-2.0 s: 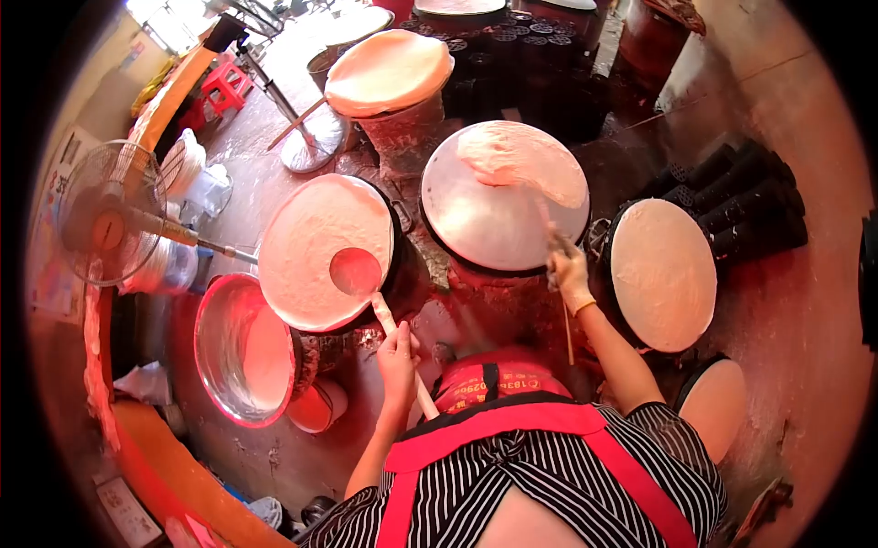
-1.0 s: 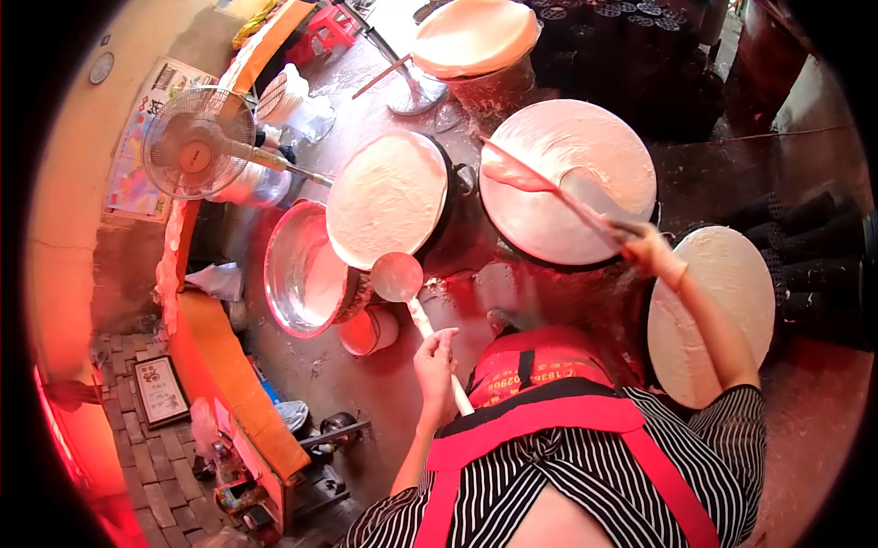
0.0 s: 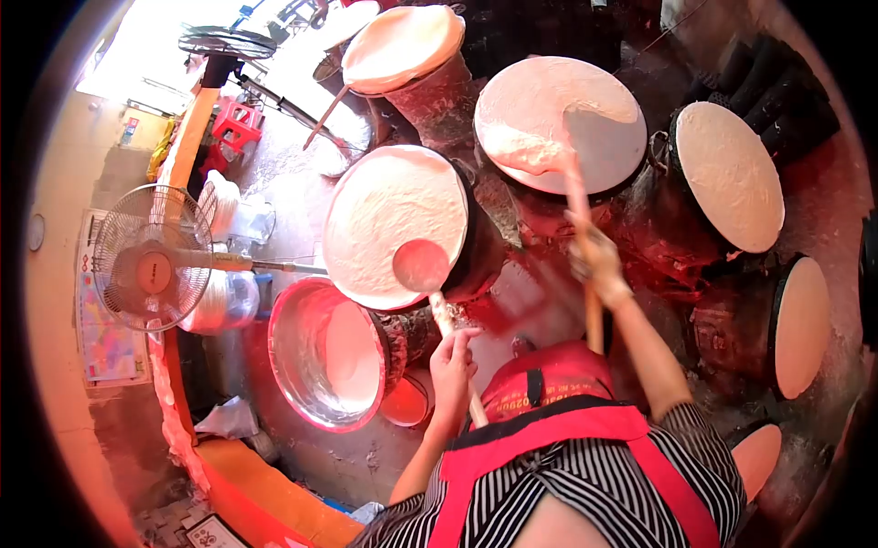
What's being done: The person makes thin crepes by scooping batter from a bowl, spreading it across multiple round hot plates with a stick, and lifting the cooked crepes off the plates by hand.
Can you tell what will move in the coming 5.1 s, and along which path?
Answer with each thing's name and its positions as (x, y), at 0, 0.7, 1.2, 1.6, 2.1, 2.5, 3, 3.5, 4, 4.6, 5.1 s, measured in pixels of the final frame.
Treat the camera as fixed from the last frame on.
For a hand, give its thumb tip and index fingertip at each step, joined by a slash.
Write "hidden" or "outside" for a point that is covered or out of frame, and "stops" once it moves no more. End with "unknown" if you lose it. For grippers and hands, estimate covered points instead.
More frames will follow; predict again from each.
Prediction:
metal ladle with pale handle: (440, 311) (409, 363) (458, 331) (522, 292) (543, 269) (542, 259) (543, 228) (565, 170) (513, 267) (346, 418) (288, 364)
long flat wooden spreading stick: (580, 212) (566, 225) (607, 212) (635, 201) (656, 175) (656, 173) (626, 181) (618, 191) (659, 183) (377, 141) (320, 132)
large thin round crepe: (395, 226) (395, 226) (395, 226) (395, 226) (395, 226) (395, 226) (395, 226) (395, 226) (395, 226) (395, 226) (377, 217)
left hand: (462, 333)/(476, 334) (429, 380)/(445, 379) (479, 354)/(498, 355) (543, 315)/(558, 314) (556, 291)/(563, 292) (558, 282)/(558, 285) (556, 238)/(554, 248) (583, 168)/(579, 173) (528, 277)/(530, 282) (358, 425)/(362, 419) (291, 371)/(297, 365)
right hand: (582, 231)/(574, 214) (564, 225)/(560, 220) (613, 234)/(609, 221) (658, 229)/(647, 218) (644, 169)/(637, 157) (645, 190)/(645, 177) (645, 212)/(639, 196) (640, 218)/(632, 202) (662, 218)/(661, 201) (417, 145)/(425, 142) (360, 140)/(367, 136)

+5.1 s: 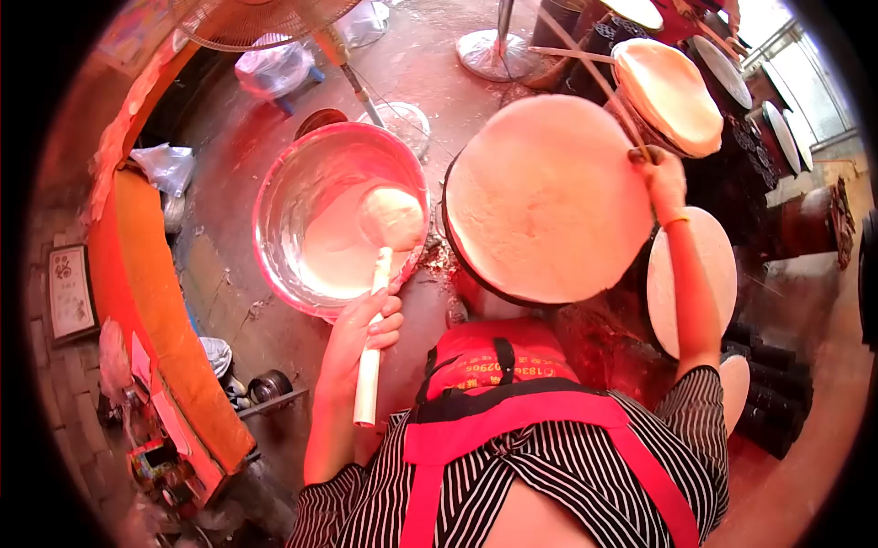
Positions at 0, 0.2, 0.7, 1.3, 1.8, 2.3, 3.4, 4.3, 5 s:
metal ladle with pale handle: (381, 278) (429, 253) (569, 220) (639, 230) (589, 176) (377, 259) (449, 375) (458, 421) (358, 388)
long flat wooden spreading stick: (613, 99) (678, 55) (683, 96) (668, 140) (593, 297) (564, 288) (587, 242) (582, 274) (547, 335)
large thin round crepe: (551, 199) (610, 150) (710, 73) (672, 102) stops
left hand: (382, 291)/(393, 290) (429, 266)/(442, 266) (562, 244)/(575, 242) (647, 264)/(637, 259) (557, 203)/(558, 197) (395, 272)/(400, 275) (454, 376)/(471, 371) (468, 423)/(481, 417) (368, 401)/(384, 403)
right hand: (634, 157)/(634, 156) (704, 98)/(701, 98) (717, 98)/(718, 99) (676, 179)/(668, 176) (578, 328)/(592, 314) (558, 301)/(570, 288) (603, 256)/(595, 242) (614, 288)/(600, 276) (520, 387)/(534, 358)

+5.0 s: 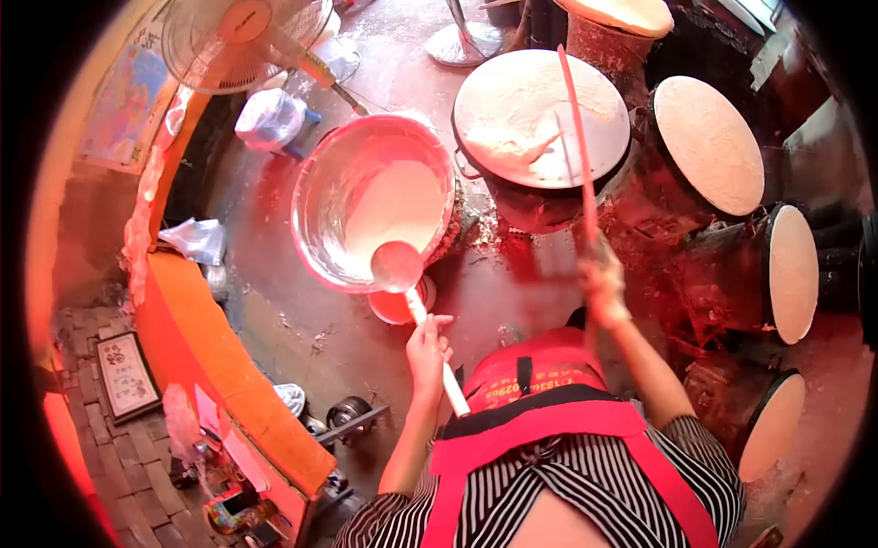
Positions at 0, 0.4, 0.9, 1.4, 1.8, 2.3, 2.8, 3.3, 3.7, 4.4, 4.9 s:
metal ladle with pale handle: (417, 308) (379, 381) (418, 339) (502, 296) (535, 288) (512, 279) (525, 270) (542, 182) (488, 222) (585, 332) (775, 348)
long flat wooden spreading stick: (587, 192) (467, 179) (529, 205) (573, 200) (635, 125) (573, 176) (623, 154) (587, 210) (586, 216) (693, 272) (804, 393)
left hand: (430, 318)/(449, 322) (394, 385)/(410, 384) (430, 350)/(452, 352) (514, 306)/(534, 307) (550, 305)/(553, 295) (531, 297)/(530, 300) (541, 287)/(536, 294) (553, 188)/(553, 187) (503, 225)/(500, 229) (588, 337)/(583, 345) (771, 351)/(769, 356)
right hand: (584, 256)/(587, 225) (461, 186)/(470, 173) (540, 216)/(534, 208) (605, 218)/(594, 205) (639, 136)/(631, 126) (597, 183)/(593, 171) (621, 166)/(617, 156) (609, 237)/(605, 225) (606, 243)/(605, 224) (688, 318)/(687, 309) (787, 419)/(785, 420)

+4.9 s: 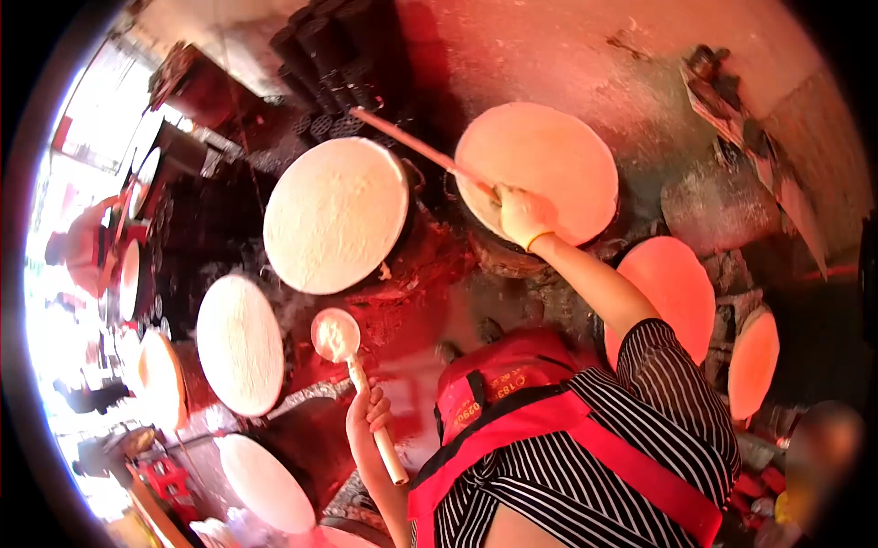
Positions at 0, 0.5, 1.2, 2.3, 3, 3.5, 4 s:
metal ladle with pale handle: (358, 377) (406, 243) (411, 254) (450, 289) (596, 374) (547, 331) (419, 168)
long flat wooden spreading stick: (460, 173) (398, 248) (418, 284) (433, 312) (590, 401) (552, 362) (425, 201)
large thin round crepe: (536, 174) (536, 174) (529, 185) (705, 313) (759, 367) (763, 349) (763, 349)
left hand: (359, 391)/(369, 383) (405, 258)/(416, 264) (404, 267)/(420, 262) (448, 305)/(456, 303) (585, 389)/(591, 381) (534, 349)/(548, 341) (414, 184)/(427, 184)
right hand: (499, 201)/(504, 197) (452, 272)/(450, 256) (595, 132)/(601, 124) (796, 362)/(789, 352) (753, 386)/(761, 379) (745, 273)/(765, 270) (727, 111)/(723, 109)

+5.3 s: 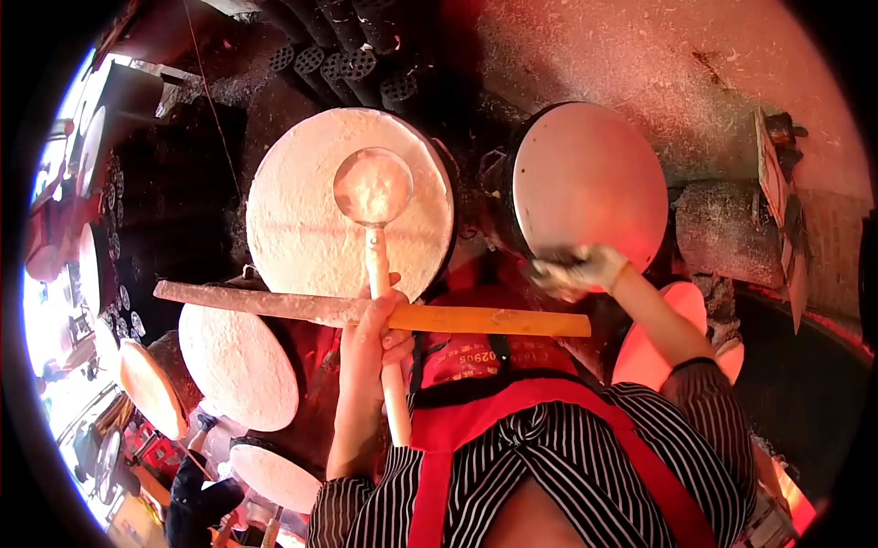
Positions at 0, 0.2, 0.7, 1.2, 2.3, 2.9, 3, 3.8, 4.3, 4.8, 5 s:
metal ladle with pale handle: (377, 263) (375, 293) (455, 416) (407, 497) (348, 509) (347, 500) (347, 511) outside outside (643, 408) (679, 307)
long flat wooden spreading stick: (373, 314) (377, 339) (478, 440) (427, 506) (339, 537) (349, 522) (349, 526) outside (417, 485) (664, 389) (702, 335)
dark wiping rag: (556, 263) (517, 139) (783, 168) hidden hidden hidden hidden hidden hidden (776, 180) (776, 180)
left hand: (386, 295)/(391, 278) (387, 322)/(391, 302) (444, 442)/(464, 427) (407, 501)/(414, 493) (337, 511)/(333, 506) (350, 498)/(351, 499) (350, 510)/(353, 512) outside outside (640, 416)/(629, 409) (667, 320)/(673, 304)
right hand: (572, 234)/(553, 246) (561, 150)/(519, 162) (784, 182)/(782, 172) (457, 483)/(425, 480) (340, 543)/(338, 534) (354, 525)/(343, 519) (357, 529)/(344, 524) outside (458, 488)/(445, 486) (659, 412)/(668, 398) (685, 356)/(700, 339)

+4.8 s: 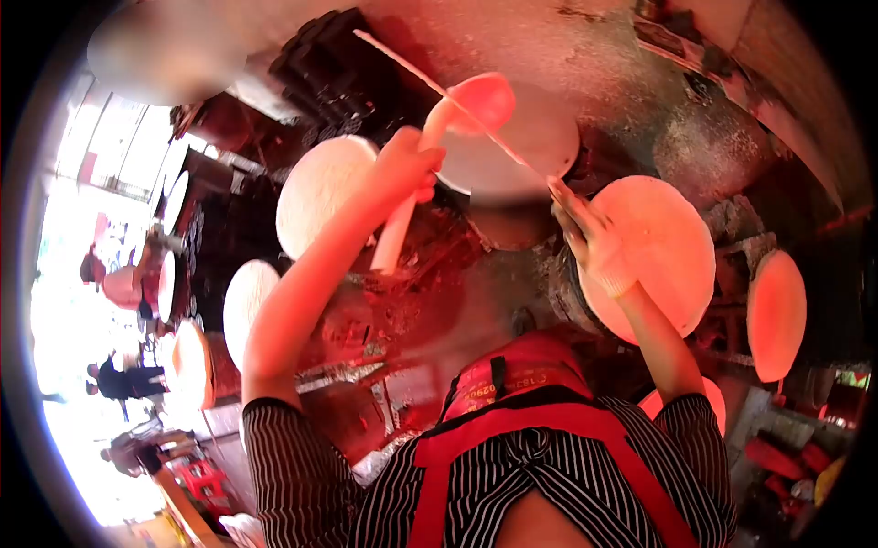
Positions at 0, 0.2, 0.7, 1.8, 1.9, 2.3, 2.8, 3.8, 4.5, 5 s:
metal ladle with pale handle: (432, 137) (519, 114) (515, 92) (358, 181) (359, 184) (362, 206) (374, 216) (397, 218) (300, 302) (314, 301)
long flat wooden spreading stick: (528, 167) (592, 138) (553, 173) (530, 165) (512, 143) (551, 155) (563, 147) (541, 179) (416, 164) (447, 201)
left hand: (446, 153)/(437, 156) (516, 130)/(510, 115) (519, 99)/(518, 100) (373, 198)/(372, 202) (373, 200)/(371, 207) (383, 221)/(384, 228) (402, 230)/(405, 225) (414, 243)/(420, 241) (315, 326)/(322, 320) (327, 327)/(334, 322)
right hand: (571, 218)/(564, 190) (596, 171)/(595, 145) (545, 185)/(557, 172) (521, 163)/(528, 155) (509, 153)/(513, 146) (544, 157)/(540, 148) (557, 155)/(550, 145) (552, 207)/(549, 195) (412, 166)/(420, 161) (443, 203)/(452, 193)

